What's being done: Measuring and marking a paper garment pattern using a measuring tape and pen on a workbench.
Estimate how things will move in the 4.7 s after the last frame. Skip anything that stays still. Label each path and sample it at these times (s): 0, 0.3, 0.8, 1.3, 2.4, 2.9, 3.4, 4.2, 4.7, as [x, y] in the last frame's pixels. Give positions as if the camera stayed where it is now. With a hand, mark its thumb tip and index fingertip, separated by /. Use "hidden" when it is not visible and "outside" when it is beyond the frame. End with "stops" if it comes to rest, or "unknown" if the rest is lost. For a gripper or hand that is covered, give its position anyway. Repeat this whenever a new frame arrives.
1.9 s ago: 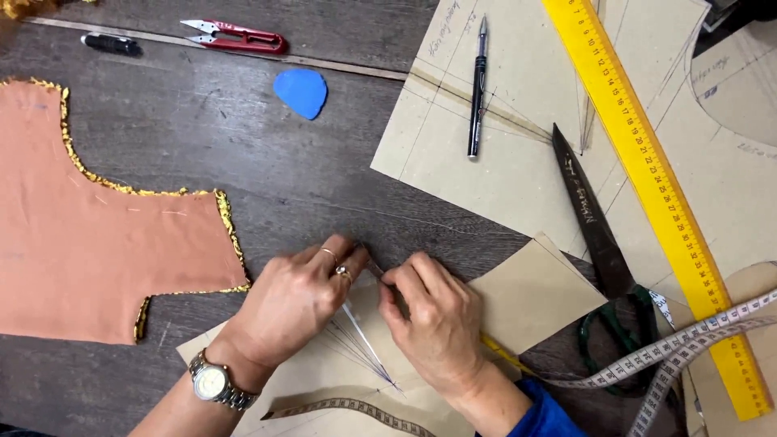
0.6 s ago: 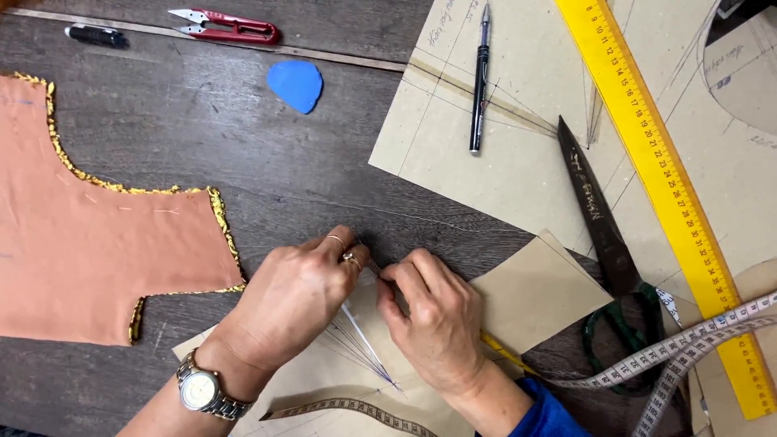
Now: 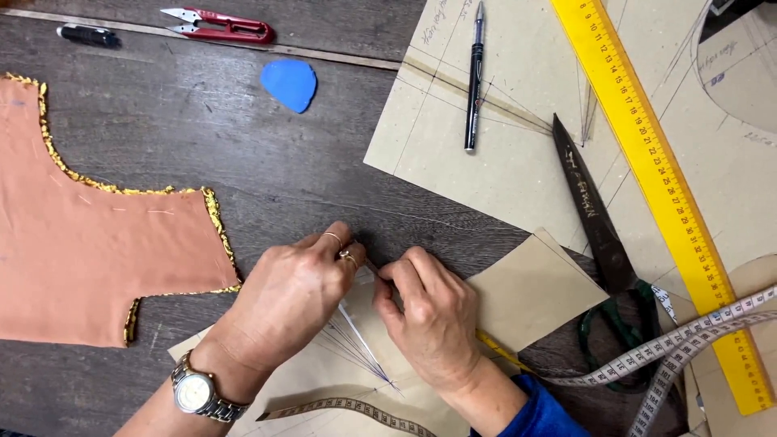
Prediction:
measuring tape: [371, 268] [374, 272] [379, 274] [389, 281] [389, 279] [395, 281] [405, 290] [409, 287] [412, 287]
left hand: [330, 267]/[340, 273] [356, 266]/[354, 269] [367, 268]/[365, 268] [369, 265]/[362, 269] [369, 264]/[360, 273] [375, 275]/[375, 272] [387, 280]/[379, 280] [379, 277]/[378, 279] [384, 284]/[386, 280]
right hand: [391, 277]/[389, 283] [389, 279]/[391, 284] [389, 278]/[392, 284] [399, 288]/[403, 283] [408, 283]/[406, 292] [406, 283]/[406, 293] [406, 298]/[415, 290] [428, 287]/[430, 294] [430, 290]/[431, 296]

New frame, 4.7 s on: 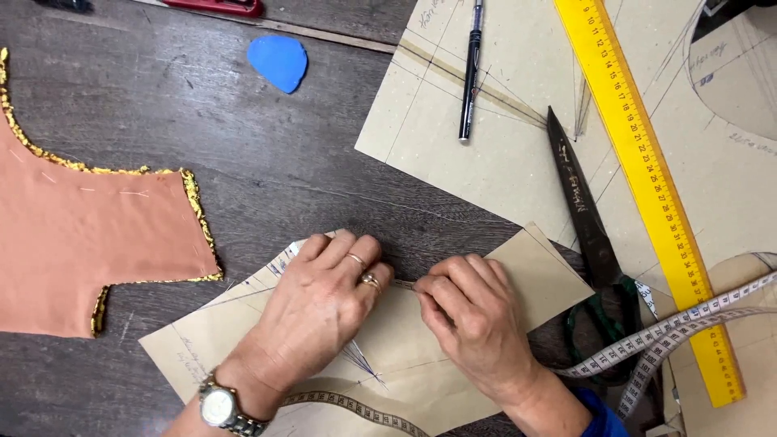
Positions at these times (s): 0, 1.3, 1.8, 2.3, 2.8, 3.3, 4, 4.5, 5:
measuring tape: [404, 284] [420, 284] [421, 284] [430, 284] [441, 281] [443, 281] [442, 280] [449, 278] [458, 277]
left hand: [376, 281]/[378, 276] [391, 280]/[389, 293] [392, 282]/[391, 291] [412, 285]/[410, 292] [410, 286]/[414, 285] [411, 284]/[409, 294] [413, 286]/[410, 293] [424, 289]/[423, 285] [443, 281]/[441, 283]
right hand: [423, 287]/[424, 293] [438, 283]/[439, 282] [439, 281]/[442, 281] [440, 283]/[441, 282] [458, 277]/[457, 277] [464, 274]/[461, 274] [464, 273]/[461, 273] [463, 275]/[460, 275] [469, 275]/[467, 271]

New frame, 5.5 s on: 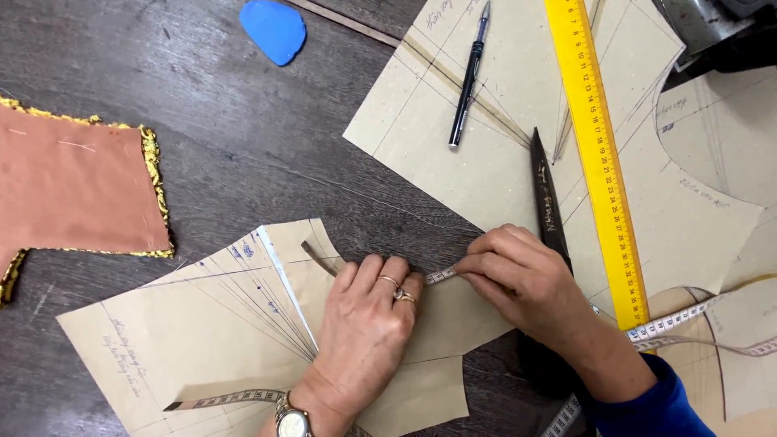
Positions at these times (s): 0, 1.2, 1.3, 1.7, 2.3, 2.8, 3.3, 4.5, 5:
measuring tape: [441, 276] [455, 270] [456, 270] [469, 266] [482, 255] stops
left hand: [412, 279]/[412, 279] [432, 270]/[436, 285] [434, 270]/[437, 283] [438, 265]/[438, 277] [443, 266]/[441, 273] [442, 265]/[442, 268] [449, 265]/[445, 267] stops
right hand: [460, 270]/[459, 268] [461, 270]/[458, 267] [462, 269]/[460, 266] [493, 266]/[489, 261] [520, 240]/[516, 242] [519, 242]/[517, 243] [519, 245]/[519, 245] [516, 246]/[517, 245] [524, 244]/[518, 239]

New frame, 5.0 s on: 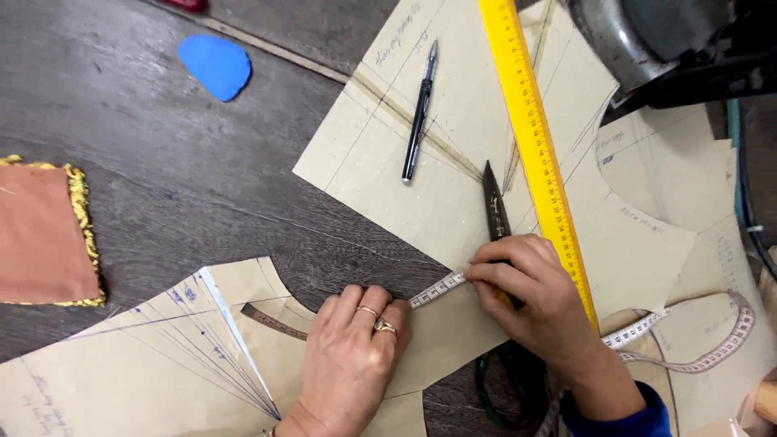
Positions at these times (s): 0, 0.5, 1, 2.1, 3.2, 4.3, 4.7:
measuring tape: [437, 289] [447, 292] [451, 396] outside outside outside [289, 353]
black pen: [420, 114] [419, 114] [503, 278] [431, 387] [413, 251] [408, 198] [408, 198]
left hand: [404, 303]/[397, 305] [397, 315]/[390, 325] [371, 423]/[377, 413] outside outside outside [254, 334]/[262, 331]
right hand: [474, 278]/[469, 274] [425, 149]/[416, 138] [506, 274]/[516, 281] [407, 386]/[399, 368] [421, 268]/[406, 243] outside/[339, 398] [304, 378]/[299, 361]

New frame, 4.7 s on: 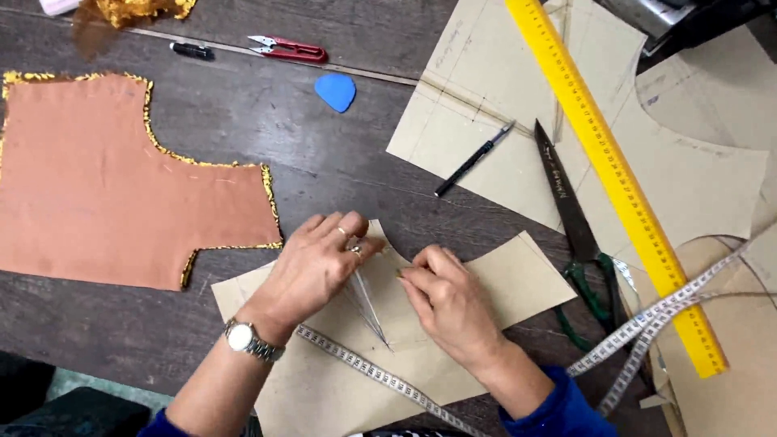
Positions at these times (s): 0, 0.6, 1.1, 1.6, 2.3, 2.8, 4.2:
measuring tape: [392, 263] [389, 242] [388, 238] [387, 237] [386, 240] [386, 237] [393, 245]
left hand: [369, 248]/[373, 248] [362, 231]/[380, 225] [361, 223]/[380, 222] [360, 222]/[378, 220] [363, 229]/[376, 226] [360, 228]/[373, 231] [385, 230]/[371, 243]
right hand: [404, 281]/[400, 272] [399, 253]/[401, 259] [398, 247]/[401, 256] [397, 248]/[401, 255] [391, 248]/[398, 248] [397, 246]/[397, 251] [401, 250]/[405, 254]

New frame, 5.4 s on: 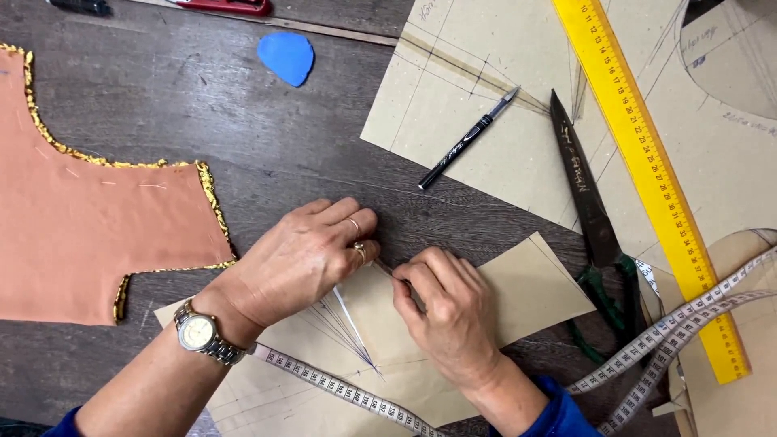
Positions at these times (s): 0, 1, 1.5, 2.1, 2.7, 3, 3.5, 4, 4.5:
measuring tape: [384, 267] [395, 272] [404, 279] [405, 278] [405, 278] [414, 282] [425, 286] stops
left hand: [363, 248]/[354, 260] [384, 259]/[370, 275] [386, 261]/[368, 277] [386, 264]/[369, 276] [388, 263]/[371, 277] [404, 275]/[394, 286] stops
right hand: [403, 272]/[401, 282] [405, 277]/[405, 280] [407, 292]/[420, 280] [421, 281]/[424, 289] [425, 283]/[424, 288] [424, 283]/[425, 289] [431, 296]/[436, 283] [446, 283]/[448, 286] [445, 281]/[448, 283]

